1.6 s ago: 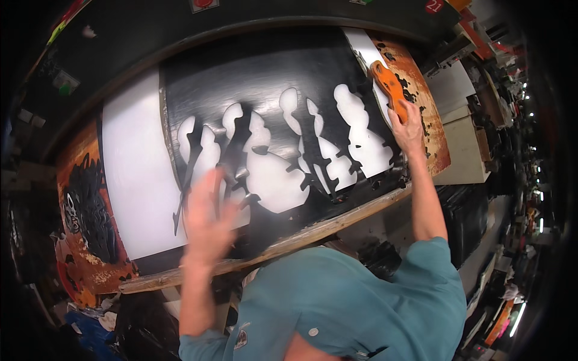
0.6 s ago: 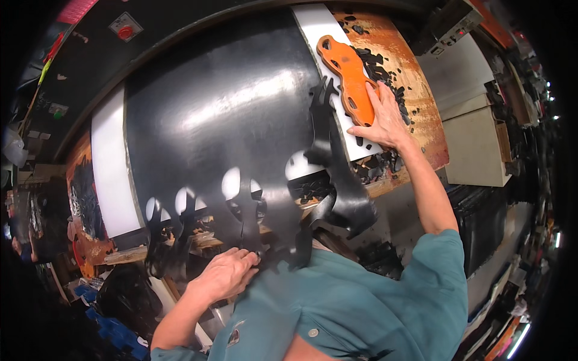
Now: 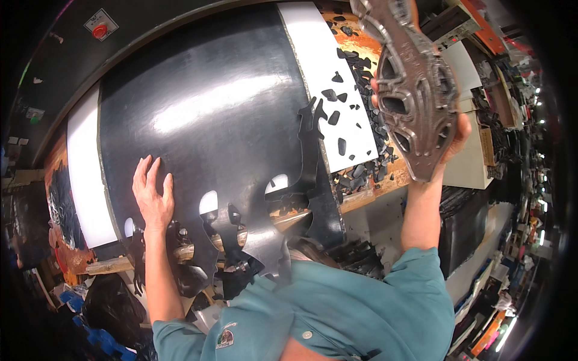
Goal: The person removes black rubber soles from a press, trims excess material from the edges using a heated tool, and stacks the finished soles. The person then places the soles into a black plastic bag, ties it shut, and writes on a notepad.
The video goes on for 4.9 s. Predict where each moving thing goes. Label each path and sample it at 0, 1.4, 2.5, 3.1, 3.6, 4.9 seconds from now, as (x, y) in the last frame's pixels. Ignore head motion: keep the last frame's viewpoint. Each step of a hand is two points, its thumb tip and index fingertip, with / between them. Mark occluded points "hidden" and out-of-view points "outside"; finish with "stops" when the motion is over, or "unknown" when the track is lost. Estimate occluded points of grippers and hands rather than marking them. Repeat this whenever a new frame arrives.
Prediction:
orange cutting die: (411, 86) (308, 95) (138, 143) (134, 148) (139, 186) (139, 186)
large black rubber sheet: (212, 135) (200, 158) (222, 167) stops
sliding press table with white cutting board: (217, 144) (217, 144) (217, 144) (217, 144) (217, 144) (220, 162)
left hand: (168, 175)/(157, 157) (129, 187)/(116, 169) (132, 188)/(120, 166) (132, 190)/(116, 166) (147, 195)/(130, 180) (159, 236)/(146, 231)
right hand: (468, 120)/(409, 68) (316, 140)/(331, 96) (152, 196)/(142, 155) (142, 190)/(135, 153) (202, 159)/(208, 123) (194, 185)/(194, 157)

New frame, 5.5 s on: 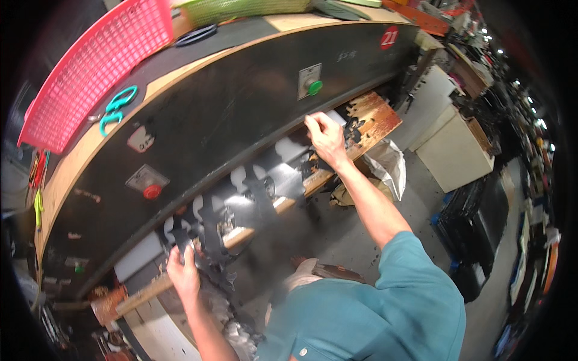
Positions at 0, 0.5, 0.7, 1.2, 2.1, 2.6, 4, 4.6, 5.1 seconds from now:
orange cutting die: (173, 192) (173, 192) (173, 192) (173, 192) (173, 192) (173, 192) (186, 141) (204, 149) (208, 158)
sliding press table with white cutting board: (248, 208) (248, 211) (254, 199) (257, 179) (262, 165) (226, 200) (188, 188) (188, 188) (210, 191)
black rubber sole cutout: hidden hidden hidden hidden hidden hidden (181, 182) (202, 280) (202, 280)
left hand: (189, 247)/(189, 243) (185, 246)/(179, 247) (179, 244)/(177, 247) (176, 246)/(169, 248) (222, 220)/(215, 227) (256, 226)/(248, 221) (182, 209)/(180, 216) (185, 207)/(170, 193) (222, 244)/(219, 243)
right hand: (308, 120)/(308, 124) (286, 166)/(288, 168) (277, 173)/(280, 172) (275, 173)/(278, 176) (268, 185)/(267, 186) (292, 155)/(291, 158) (193, 141)/(193, 142) (217, 184)/(210, 152) (234, 200)/(225, 156)

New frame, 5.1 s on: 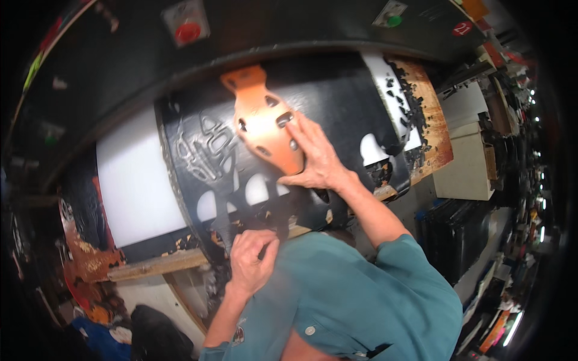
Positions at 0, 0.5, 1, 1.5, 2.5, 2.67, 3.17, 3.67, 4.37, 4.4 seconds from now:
orange cutting die: (264, 117) (255, 146) hidden hidden (275, 222) (289, 230) (308, 236) (348, 229) (335, 214) (335, 216)
sliding press table with white cutting board: (257, 162) (282, 185) (292, 197) (283, 197) (287, 255) stops
black rubber sole cutout: hidden hidden hidden hidden hidden hidden hidden (277, 208) (278, 221) (278, 221)
left hand: (270, 240)/(268, 240) (262, 223)/(256, 223) (255, 215)/(248, 217) (258, 213)/(252, 215) (267, 261)/(263, 248) (270, 262)/(265, 250) (316, 270)/(309, 262) (286, 272)/(281, 271) (293, 294)/(292, 293) (296, 300)/(296, 299)
right hand: (285, 179)/(290, 124) (364, 114)/(369, 114) (356, 171)/(358, 171) (352, 173)/(353, 171) (287, 264)/(292, 232) (300, 269)/(302, 233) (324, 270)/(315, 225) (356, 262)/(354, 218) (337, 247)/(349, 217) (337, 247)/(350, 218)

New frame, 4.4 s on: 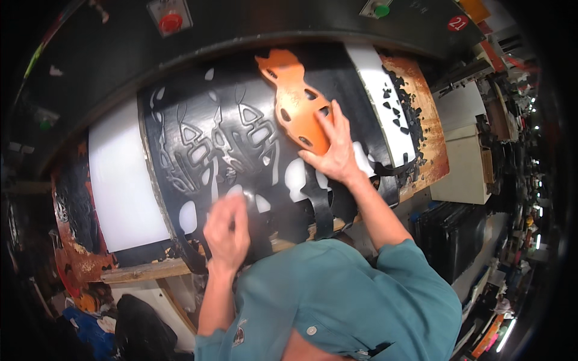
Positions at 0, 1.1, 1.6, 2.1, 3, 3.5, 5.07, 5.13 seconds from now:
orange cutting die: (296, 101) hidden hidden (309, 129) (313, 85) (319, 86) (352, 104) (352, 104)
sliding press table with white cutting board: (253, 158) (283, 211) (289, 210) (292, 177) (256, 152) stops
black rubber sole cutout: hidden hidden hidden hidden hidden (305, 121) (273, 122) (272, 122)
left hand: (244, 208)/(243, 204) (270, 224)/(262, 221) (269, 224)/(263, 225) (265, 228)/(259, 224) (268, 126)/(267, 108) (298, 137)/(295, 146) (266, 158)/(262, 145) (267, 158)/(262, 142)
right hand: (303, 152)/(317, 113) (346, 183)/(348, 183) (346, 182)/(346, 180) (336, 161)/(343, 151) (316, 111)/(315, 82) (328, 103)/(319, 89) (323, 88)/(323, 87) (321, 94)/(323, 86)

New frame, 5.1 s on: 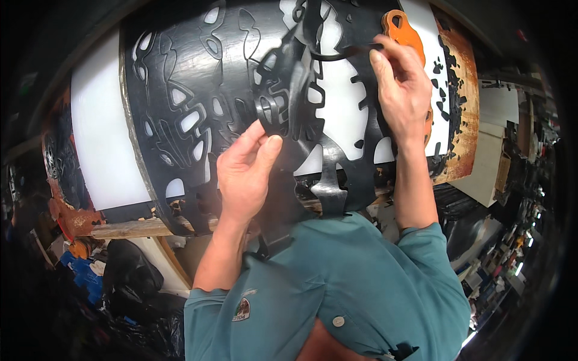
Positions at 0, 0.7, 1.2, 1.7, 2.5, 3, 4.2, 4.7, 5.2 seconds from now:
black rubber sole cutout: (173, 104) (173, 104) (173, 104) (173, 104) (173, 104) (173, 104) (173, 104) (192, 102) (191, 114)
black rubber sole cutout: (289, 86) (326, 55) (304, 85) (298, 82) (303, 77) (301, 66) (241, 91) (217, 111) (217, 111)
left hand: (274, 139)/(270, 113) (281, 135)/(289, 120) (286, 141)/(292, 132) (284, 144)/(287, 130) (279, 150)/(281, 128) (283, 132)/(294, 123) (258, 132)/(252, 115) (177, 193)/(177, 176) (174, 187)/(182, 171)
right hand: (371, 59)/(375, 48) (349, 78)/(343, 83) (384, 76)/(372, 84) (313, 134)/(308, 123) (314, 172)/(314, 130) (311, 113)/(309, 111) (489, 40)/(477, 22) (210, 148)/(185, 135) (201, 169)/(193, 147)

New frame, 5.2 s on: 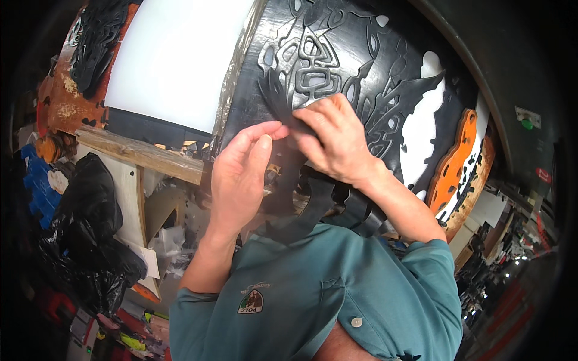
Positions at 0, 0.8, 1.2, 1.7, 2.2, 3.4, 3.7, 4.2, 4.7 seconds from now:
black rubber sole cutout: (303, 77) (337, 70) (439, 65) (403, 104) (384, 116) (407, 106) (407, 112) (424, 118) (416, 120)
left hand: (263, 136)/(274, 124) (337, 71)/(328, 80) (175, 52)/(195, 58) (311, 157)/(308, 144) (338, 167)/(337, 150) (399, 128)/(392, 126) (364, 101)/(356, 116) (398, 150)/(391, 137) (401, 144)/(398, 133)
right hand: (295, 135)/(304, 110) (371, 79)/(343, 82) (477, 109)/(470, 103) (396, 147)/(403, 135) (356, 179)/(368, 153) (434, 126)/(410, 130) (442, 127)/(421, 128) (460, 139)/(435, 136) (445, 145)/(417, 138)

